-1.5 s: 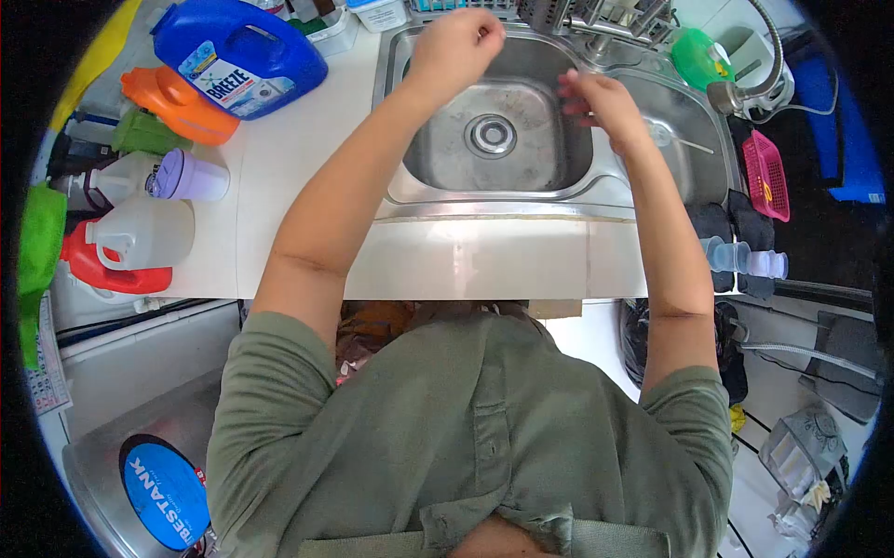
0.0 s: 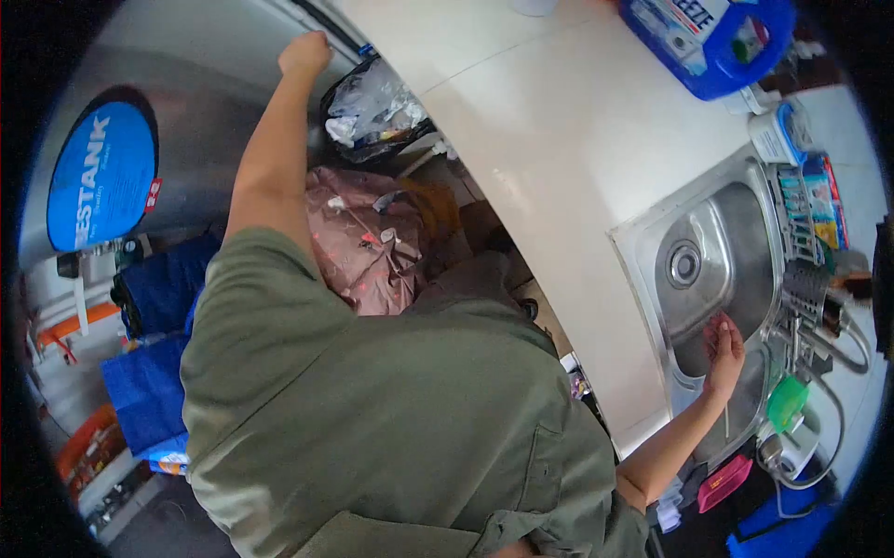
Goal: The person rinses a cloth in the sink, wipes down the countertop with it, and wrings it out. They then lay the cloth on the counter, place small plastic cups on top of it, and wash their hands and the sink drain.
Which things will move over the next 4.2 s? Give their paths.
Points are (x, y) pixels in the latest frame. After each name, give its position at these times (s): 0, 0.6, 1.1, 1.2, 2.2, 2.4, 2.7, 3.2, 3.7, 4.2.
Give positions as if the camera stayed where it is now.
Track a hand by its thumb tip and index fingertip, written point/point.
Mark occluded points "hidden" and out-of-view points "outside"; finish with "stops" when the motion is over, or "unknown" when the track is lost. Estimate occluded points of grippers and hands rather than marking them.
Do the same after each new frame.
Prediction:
thin cleaning brush with teal handle: hidden hidden hidden hidden hidden hidden hidden (841, 394) (765, 313) (767, 385)
left hand: (320, 52)/(323, 42) (695, 190)/(700, 172) (730, 304)/(736, 294) (742, 318)/(751, 308) (738, 279)/(746, 270) (730, 289)/(748, 276) (724, 301)/(738, 288) (731, 307)/(745, 294) (769, 306)/(765, 306) (683, 287)/(691, 278)
right hand: (725, 323)/(721, 315) (711, 323)/(720, 310) (760, 357)/(747, 344) (767, 359)/(751, 343) (796, 388)/(795, 383) (818, 385)/(818, 380) (854, 314)/(854, 316) (839, 402)/(837, 399) (752, 353)/(761, 353) (759, 407)/(763, 403)

